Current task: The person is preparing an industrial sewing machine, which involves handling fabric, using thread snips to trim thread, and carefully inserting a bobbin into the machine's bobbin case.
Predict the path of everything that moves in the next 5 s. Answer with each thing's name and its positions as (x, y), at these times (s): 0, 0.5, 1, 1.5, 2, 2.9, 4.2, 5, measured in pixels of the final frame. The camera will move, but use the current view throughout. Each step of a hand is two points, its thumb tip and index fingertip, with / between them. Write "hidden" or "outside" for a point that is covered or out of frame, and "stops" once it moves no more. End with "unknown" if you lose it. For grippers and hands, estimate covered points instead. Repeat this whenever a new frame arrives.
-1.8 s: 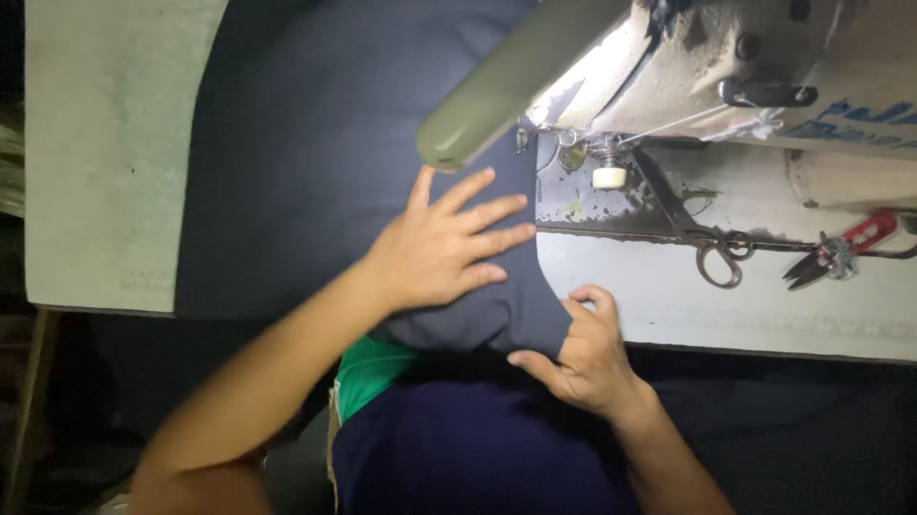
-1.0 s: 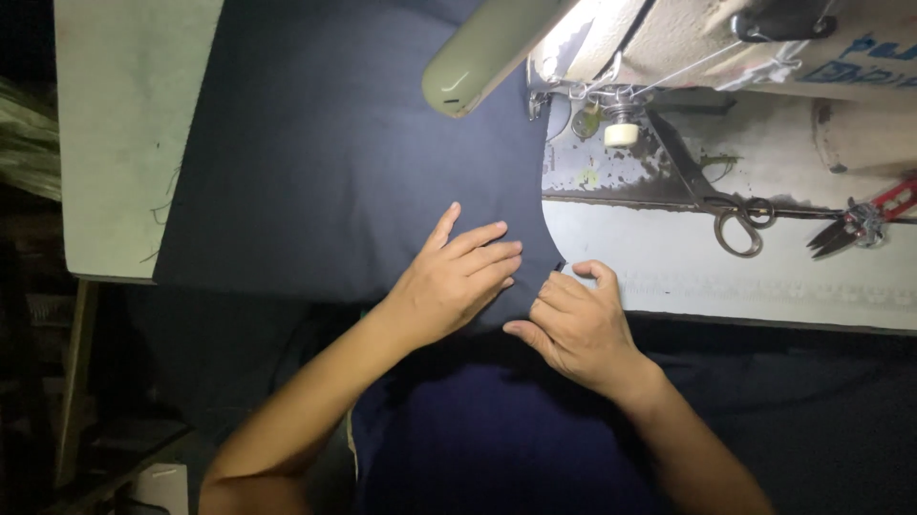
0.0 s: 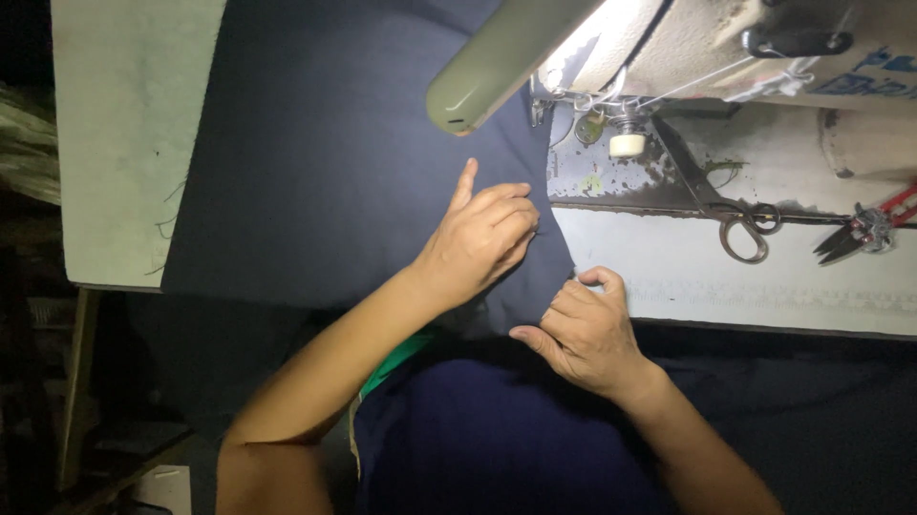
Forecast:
dark navy fabric piece: (365, 157) (356, 159) (347, 162) (348, 158) (332, 137) (322, 107) (307, 76) (244, 126)
large metal scissors: (712, 202) (712, 202) (712, 202) (712, 202) (712, 202) (712, 202) (712, 202) (666, 205)
left hand: (533, 231)/(533, 223) (517, 178)/(514, 177) (510, 248)/(519, 234) (532, 248)/(538, 243) (503, 178)/(505, 185) (503, 170)/(500, 99) (451, 1)/outside (280, 31)/outside
right hand: (516, 330)/(547, 332) (510, 290)/(523, 274) (509, 328)/(511, 295) (514, 325)/(532, 315) (454, 280)/(461, 247) (900, 231)/outside (806, 202)/(795, 180) (621, 197)/(639, 177)

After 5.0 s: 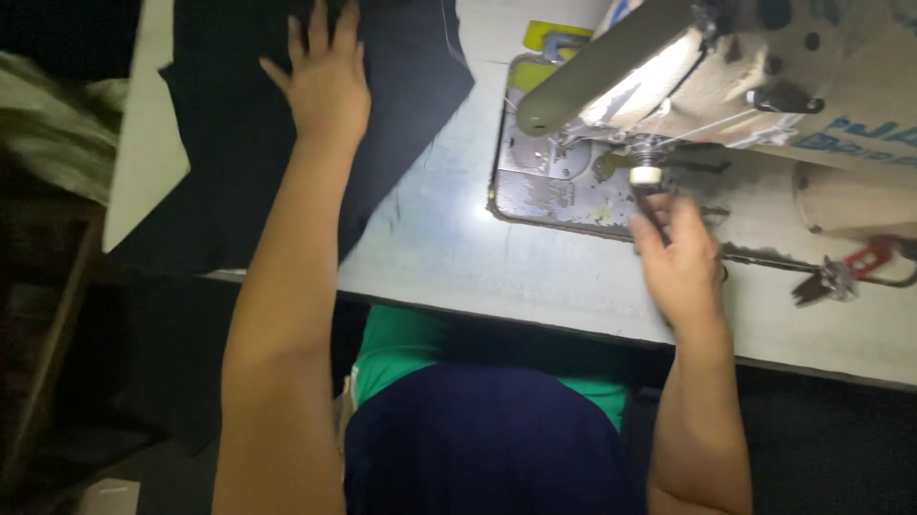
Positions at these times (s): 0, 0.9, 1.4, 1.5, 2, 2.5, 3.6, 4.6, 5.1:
large metal scissors: (668, 233) (747, 245) stops
bobbin with pale thread: hidden hidden hidden hidden hidden hidden hidden (740, 264) (880, 325)
metal bobbin case: hidden hidden hidden hidden hidden hidden (527, 396) (586, 239) (582, 237)
left hand: (356, 49)/(354, 5) (506, 358)/(482, 352) (512, 310)/(498, 314) (507, 295)/(494, 301) (471, 282)/(468, 290) (466, 280)/(468, 288) (531, 384)/(555, 378) (574, 243)/(596, 229) (558, 262)/(619, 236)
right hand: (634, 217)/(649, 204) (615, 180)/(642, 175) (660, 129)/(641, 108) (662, 113)/(641, 90) (653, 136)/(629, 129) (631, 110)/(613, 116) (629, 145)/(650, 126) (725, 268)/(752, 245) (855, 326)/outside

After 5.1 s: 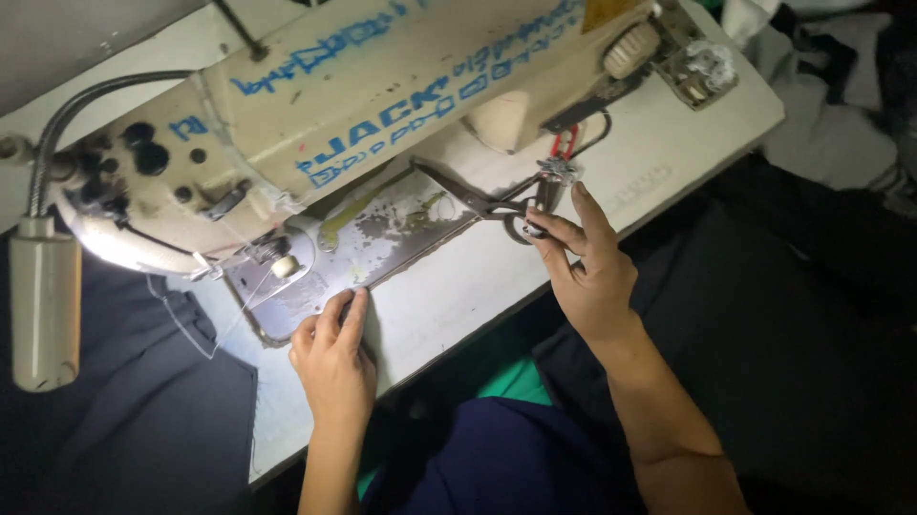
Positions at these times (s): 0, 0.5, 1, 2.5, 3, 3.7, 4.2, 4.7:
large metal scissors: (486, 206) (486, 206) (431, 219) (378, 319) (391, 312) (395, 311) (396, 314) (404, 313)
bobbin with pale thread: (534, 229) (376, 280) (284, 322) (283, 325) (307, 312) (313, 316) (307, 327) (292, 328)
left hand: (341, 348)/(362, 294) (382, 285)/(370, 266) (273, 323)/(280, 307) (286, 324)/(289, 317) (309, 314)/(312, 307) (319, 315)/(320, 313) (310, 330)/(309, 327) (289, 329)/(295, 316)
right hand: (535, 234)/(575, 195) (397, 278)/(386, 225) (400, 239)/(404, 217) (307, 334)/(316, 321) (318, 324)/(328, 311) (315, 327)/(324, 316) (324, 331)/(334, 319) (329, 328)/(331, 328)

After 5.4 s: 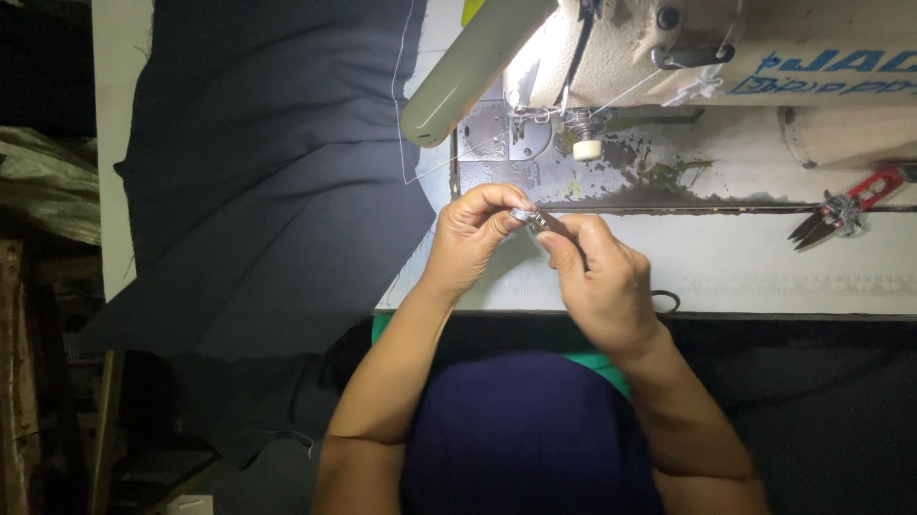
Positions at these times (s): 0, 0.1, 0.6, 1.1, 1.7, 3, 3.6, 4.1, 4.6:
large metal scissors: (602, 260) (595, 261) (631, 253) (603, 260) (614, 240) (613, 232) (726, 239) stops
bobbin with pale thread: (520, 215) (518, 211) (517, 208) (515, 208) (510, 203) (517, 204) (535, 216) (544, 220) (524, 192)
left hand: (524, 210)/(523, 202) (522, 209)/(524, 202) (514, 205)/(520, 193) (514, 205)/(517, 196) (506, 199)/(511, 191) (517, 206)/(522, 198) (526, 213)/(531, 184) (554, 234)/(547, 207) (525, 203)/(510, 168)
right hand: (549, 234)/(557, 233) (544, 229)/(553, 225) (590, 229)/(593, 227) (541, 232)/(550, 231) (567, 211)/(572, 215) (569, 212)/(574, 215) (559, 230)/(548, 199) (562, 219)/(559, 215) (555, 276)/(552, 282)

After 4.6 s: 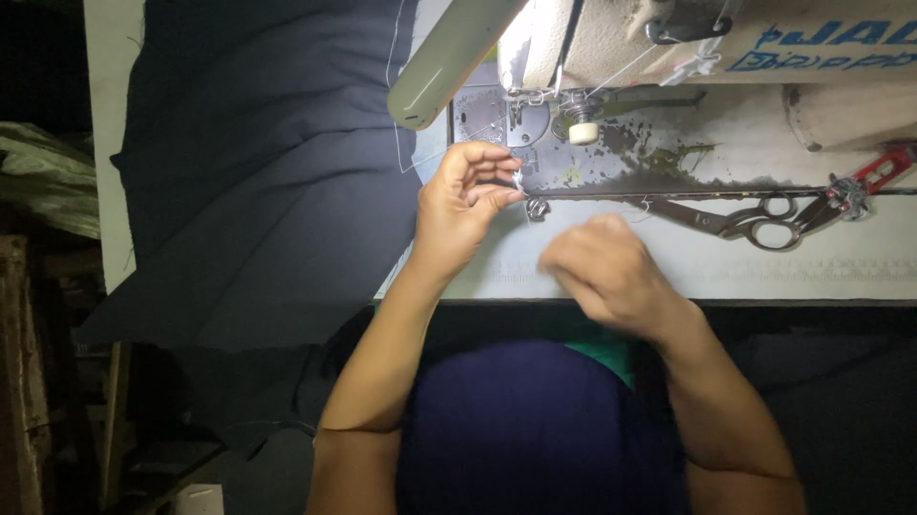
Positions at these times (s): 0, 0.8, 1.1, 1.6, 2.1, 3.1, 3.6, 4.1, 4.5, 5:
large metal scissors: (721, 225) (721, 225) (680, 230) (588, 246) (583, 245) (591, 243) (592, 242) (589, 240) (587, 235) (603, 240)
bobbin with pale thread: (517, 179) (520, 185) (507, 187) (500, 186) (501, 196) (511, 199) stops
left hand: (519, 190)/(503, 154) (526, 198)/(525, 170) (504, 187)/(510, 177) (502, 184)/(511, 177) (501, 187)/(503, 183) (509, 190)/(515, 185) (507, 189)/(512, 189) (505, 189)/(509, 188) (509, 193)/(513, 188) (508, 189)/(517, 185)
right hand: (548, 263)/(546, 269) (629, 217)/(648, 186) (631, 224)/(632, 195) (537, 222)/(540, 222) (532, 222)/(535, 221) (541, 227)/(540, 224) (541, 230)/(540, 226) (539, 225)/(538, 222) (532, 211)/(545, 206) (543, 226)/(546, 223)

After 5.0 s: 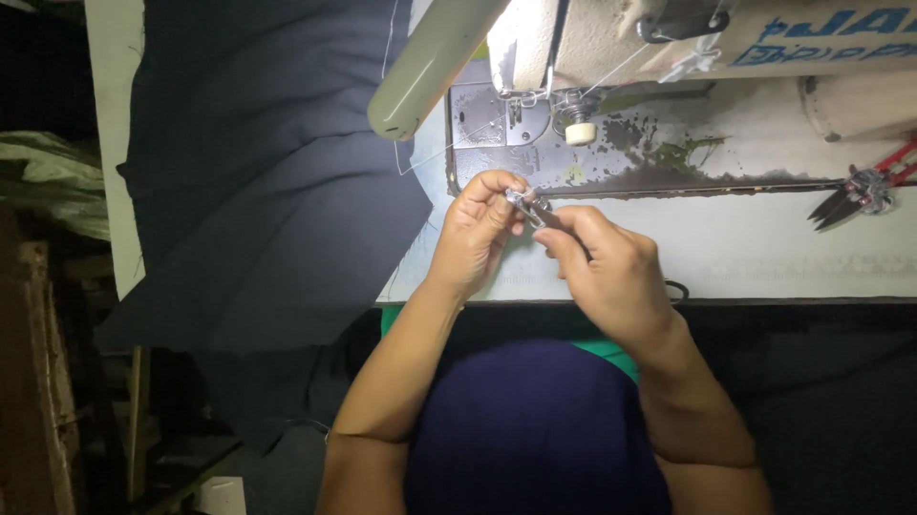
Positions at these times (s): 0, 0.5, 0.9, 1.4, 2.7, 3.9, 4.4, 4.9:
large metal scissors: (602, 253) (594, 253) (621, 244) (611, 247) (608, 243) (601, 241) (608, 228) (721, 206)
right hand: (546, 231)/(549, 228) (538, 221)/(549, 216) (559, 214)/(564, 216) (552, 224)/(552, 220) (548, 223)/(550, 221) (549, 222)/(551, 216) (548, 201)/(559, 197) (587, 194)/(601, 154)

